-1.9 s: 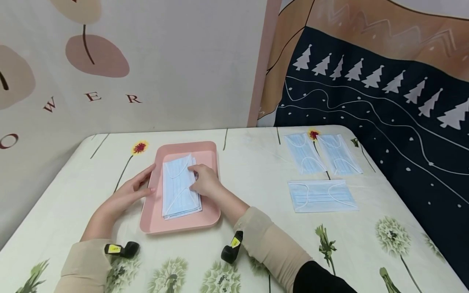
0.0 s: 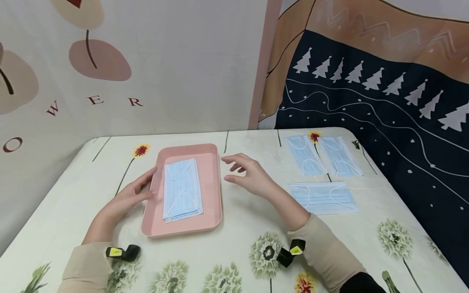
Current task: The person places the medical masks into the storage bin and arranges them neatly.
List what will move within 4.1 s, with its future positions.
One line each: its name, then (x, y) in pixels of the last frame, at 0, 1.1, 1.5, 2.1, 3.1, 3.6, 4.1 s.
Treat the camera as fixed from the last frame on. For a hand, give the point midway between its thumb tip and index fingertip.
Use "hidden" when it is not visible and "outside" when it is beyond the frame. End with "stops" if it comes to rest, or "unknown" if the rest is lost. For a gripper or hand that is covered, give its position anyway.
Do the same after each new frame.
light blue medical mask: (324, 198) (324, 198) (324, 198) (324, 200) (323, 206) (315, 192) (307, 174)
right hand: (216, 169) (284, 176) (302, 180) (309, 188) (317, 190) (313, 180) (311, 167)

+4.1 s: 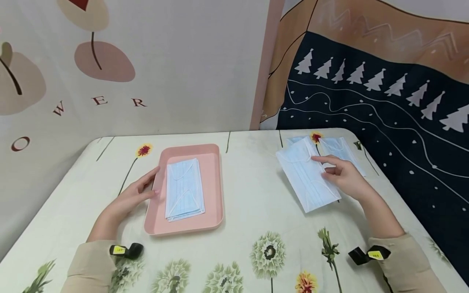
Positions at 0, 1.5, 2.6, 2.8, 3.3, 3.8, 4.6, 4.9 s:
light blue medical mask: (308, 174) (252, 160) (193, 171) (187, 175) (181, 183) (182, 186) stops
right hand: (312, 167) (255, 153) (194, 163) (188, 165) (179, 173) (185, 177) (187, 180) (187, 180)

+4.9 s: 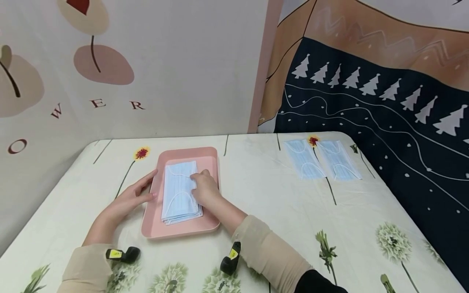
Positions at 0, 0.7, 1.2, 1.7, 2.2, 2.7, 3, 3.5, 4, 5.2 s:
right hand: (185, 183) (184, 174) (212, 163) (244, 156) (273, 145) (297, 143) (302, 146) (305, 151) (304, 156) (303, 157)

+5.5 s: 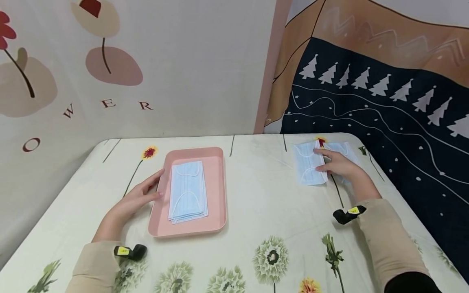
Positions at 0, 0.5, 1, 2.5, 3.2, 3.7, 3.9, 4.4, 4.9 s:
light blue medical mask: (311, 163) (306, 158) (303, 154) (252, 158) (213, 169) (193, 176) (188, 180) (183, 185) (184, 187)
right hand: (309, 159) (306, 154) (303, 150) (251, 153) (210, 164) (189, 170) (184, 173) (177, 176) (182, 179)

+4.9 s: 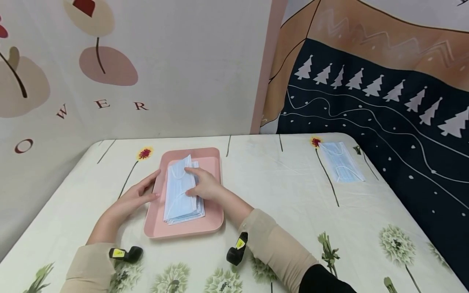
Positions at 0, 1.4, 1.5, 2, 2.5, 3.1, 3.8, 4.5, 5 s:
right hand: (178, 180) (183, 181) (183, 179) (194, 171) (219, 167) (259, 163) (305, 152) (330, 148) (340, 152)

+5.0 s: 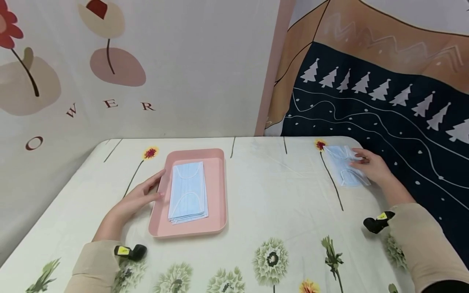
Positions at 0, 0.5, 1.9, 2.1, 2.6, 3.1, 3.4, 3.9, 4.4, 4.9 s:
light blue medical mask: (347, 166) (347, 166) (345, 165) (345, 163) (345, 158) (340, 151) (333, 149) (318, 147) (297, 148) (271, 153)
right hand: (345, 156) (349, 160) (348, 161) (348, 159) (350, 155) (347, 148) (340, 146) (325, 144) (303, 145) (276, 149)

